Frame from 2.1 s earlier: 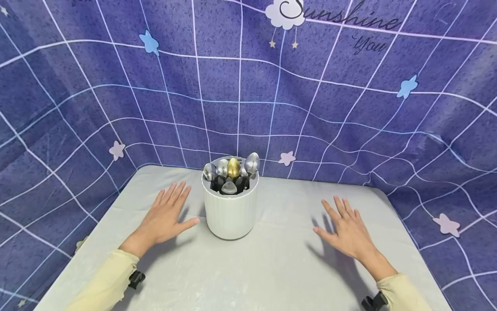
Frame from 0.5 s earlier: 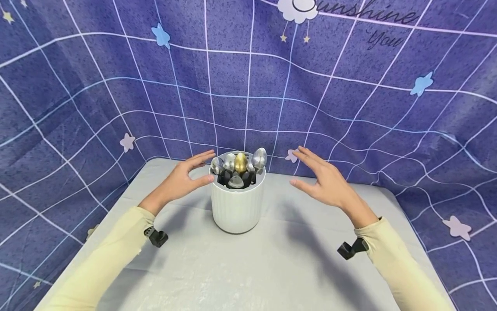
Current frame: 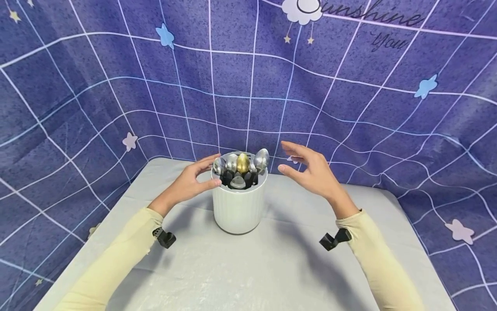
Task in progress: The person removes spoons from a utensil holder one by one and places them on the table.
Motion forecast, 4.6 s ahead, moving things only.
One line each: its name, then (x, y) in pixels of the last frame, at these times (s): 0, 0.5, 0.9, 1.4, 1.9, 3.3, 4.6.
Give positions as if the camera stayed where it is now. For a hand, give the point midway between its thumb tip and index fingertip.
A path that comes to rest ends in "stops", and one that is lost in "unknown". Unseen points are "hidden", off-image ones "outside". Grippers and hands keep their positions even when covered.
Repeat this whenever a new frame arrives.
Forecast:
steel spoon with white handle: (261, 163) (261, 163) (261, 163) (261, 163) (261, 163) (258, 159) (270, 144)
right hand: (275, 155) (264, 154) (260, 158) (259, 158) (259, 158) (259, 144) (275, 121)

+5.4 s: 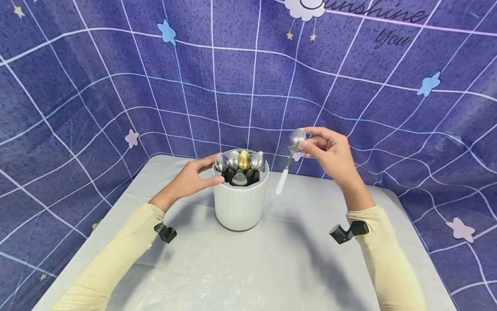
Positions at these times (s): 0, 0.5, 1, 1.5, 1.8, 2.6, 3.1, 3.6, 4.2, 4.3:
steel spoon with white handle: (290, 160) (286, 175) (282, 187) (282, 195) (280, 201) (276, 210) (275, 215) (274, 218) stops
right hand: (296, 139) (291, 153) (286, 163) (284, 171) (281, 175) (277, 186) (277, 191) (276, 194) (274, 197) (273, 198)

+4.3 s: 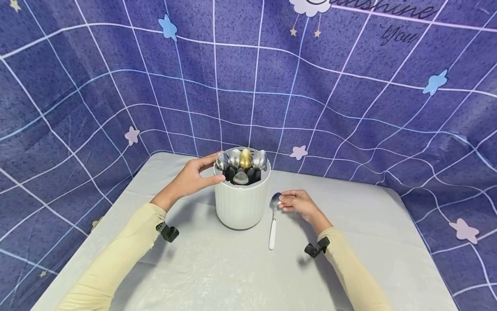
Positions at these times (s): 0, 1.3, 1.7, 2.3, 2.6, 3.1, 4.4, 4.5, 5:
right hand: (275, 197) (276, 202) (280, 203) (282, 192) (280, 185) (272, 173) (241, 176) stops

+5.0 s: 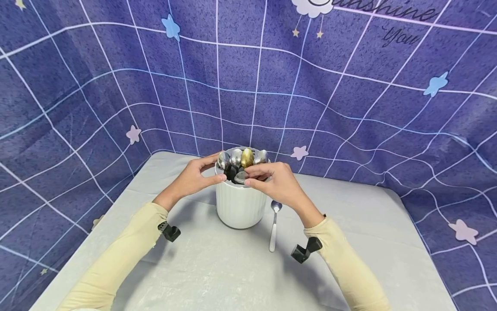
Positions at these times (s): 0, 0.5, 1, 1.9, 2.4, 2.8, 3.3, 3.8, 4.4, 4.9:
all-steel spoon: (241, 177) (241, 178) (241, 176) (241, 168) (242, 162) (245, 155) (252, 147) (267, 143) (291, 155) (297, 166)
right hand: (239, 178) (239, 179) (240, 176) (240, 163) (241, 153) (246, 144) (255, 131) (272, 124) (295, 135) (302, 144)

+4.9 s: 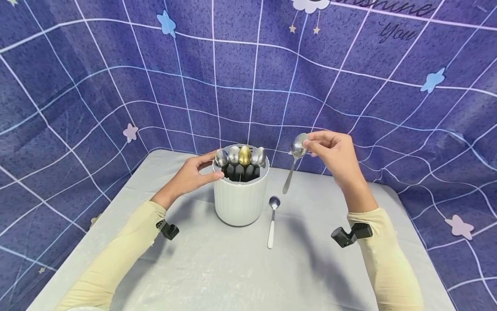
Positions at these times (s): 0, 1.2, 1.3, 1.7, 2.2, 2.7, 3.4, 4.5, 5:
all-steel spoon: (294, 163) (293, 193) (292, 196) (290, 204) (289, 211) (287, 216) (287, 220) stops
right hand: (299, 141) (295, 170) (294, 172) (291, 181) (288, 189) (287, 193) (286, 198) (287, 201) (292, 202)

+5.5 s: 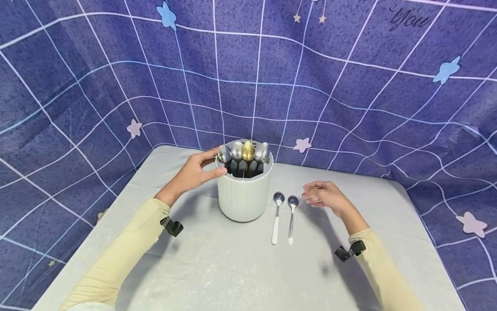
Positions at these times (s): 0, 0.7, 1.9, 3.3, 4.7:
right hand: (300, 191) (291, 169) (263, 151) (260, 152) (261, 143)

